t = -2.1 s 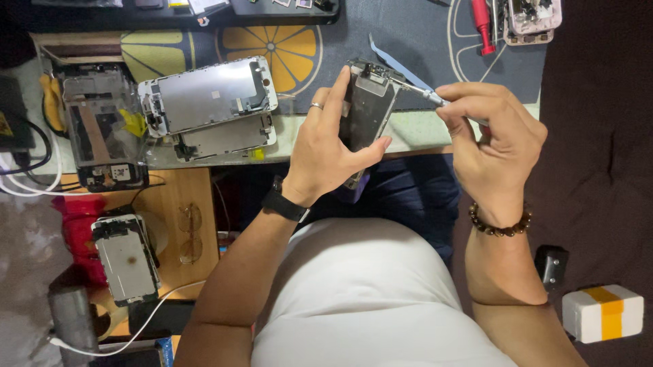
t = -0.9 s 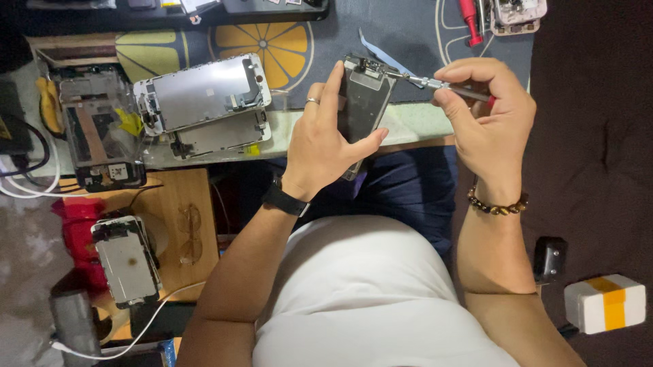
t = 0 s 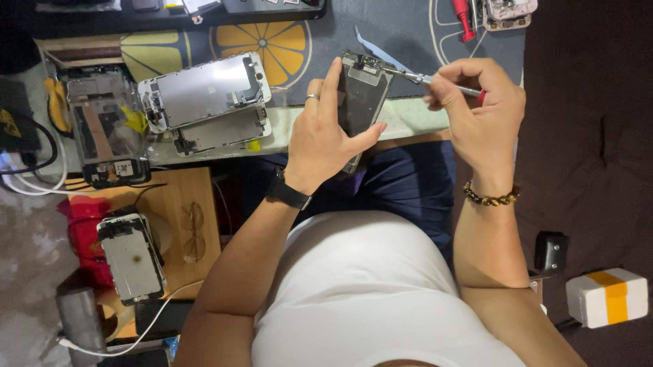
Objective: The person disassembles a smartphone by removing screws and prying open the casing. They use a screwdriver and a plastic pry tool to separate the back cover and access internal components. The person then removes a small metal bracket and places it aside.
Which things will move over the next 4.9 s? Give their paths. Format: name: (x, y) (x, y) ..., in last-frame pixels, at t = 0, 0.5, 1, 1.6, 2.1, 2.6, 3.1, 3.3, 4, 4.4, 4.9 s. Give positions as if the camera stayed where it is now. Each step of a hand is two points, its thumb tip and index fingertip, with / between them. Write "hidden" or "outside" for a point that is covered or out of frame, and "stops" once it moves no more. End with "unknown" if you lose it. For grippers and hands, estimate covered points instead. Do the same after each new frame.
silver screwdriver with red cap: (441, 84) (450, 87) (441, 94) (419, 104) (415, 111) (443, 60) (443, 48) (442, 43) (442, 25) stops
black phone display assembly: (361, 105) (364, 106) (351, 94) (348, 84) (348, 84) (348, 84) (329, 99) (330, 99) (323, 111) stops
thin dark metal back plate: (361, 105) (360, 103) (344, 92) hidden hidden (337, 96) (333, 95) (334, 95) (333, 107) stops
left hand: (382, 127)/(334, 58) (380, 124)/(331, 56) (362, 115)/(321, 61) (369, 97)/(370, 88) (378, 106)/(380, 91) (350, 123)/(324, 93) (348, 125)/(316, 91) (349, 124)/(316, 89) (344, 158)/(304, 113) stops
right hand: (434, 81)/(443, 73) (437, 88)/(451, 80) (435, 90)/(445, 84) (419, 110)/(432, 96) (405, 119)/(421, 103) (434, 62)/(444, 55) (440, 24)/(438, 17) (432, 33)/(435, 18) (364, 79)/(361, 64) (365, 72)/(360, 61) (346, 72)/(343, 62)

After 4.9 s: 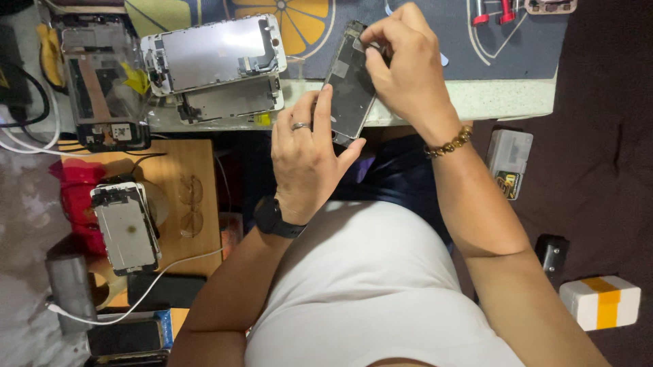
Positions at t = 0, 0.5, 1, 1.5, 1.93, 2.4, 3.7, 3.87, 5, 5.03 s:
black phone display assembly: (350, 84) (342, 90) (341, 93) (356, 76) (368, 75) hidden (359, 66) (359, 66) (363, 87) (363, 87)
thin dark metal back plate: (351, 88) (346, 92) (346, 93) (361, 75) (369, 56) (369, 39) (414, 63) (420, 64) (468, 50) (468, 50)
left hand: (358, 142)/(326, 87) (357, 144)/(323, 84) (356, 142)/(315, 80) (355, 131)/(320, 77) (359, 117)/(332, 70) (313, 72)/(352, 75) (381, 124)/(389, 94) (384, 134)/(377, 92) (335, 141)/(325, 89) (335, 141)/(325, 89)
right hand: (371, 52)/(370, 40) (350, 37)/(357, 33) (344, 29)/(357, 35) (404, 35)/(396, 18) (447, 37)/(449, 10) (426, 52)/(423, 34) (412, 88)/(418, 83) (429, 83)/(436, 88) (476, 65)/(479, 67) (476, 65)/(480, 68)

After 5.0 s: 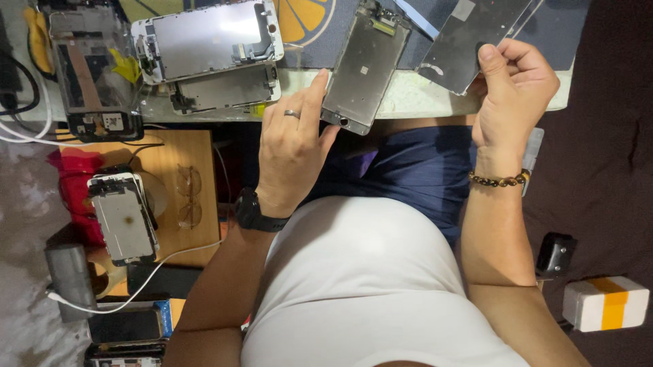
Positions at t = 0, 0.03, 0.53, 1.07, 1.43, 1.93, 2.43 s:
thin dark metal back plate: (477, 31) (477, 31) (476, 35) (469, 35) (466, 34) (455, 16) outside
left hand: (335, 128)/(323, 71) (335, 127)/(324, 71) (340, 135)/(339, 110) (350, 136)/(336, 126) stops
right hand: (485, 47)/(489, 50) (485, 47)/(489, 50) (485, 49)/(488, 51) (483, 47)/(485, 49) (481, 45)/(485, 45) outside outside

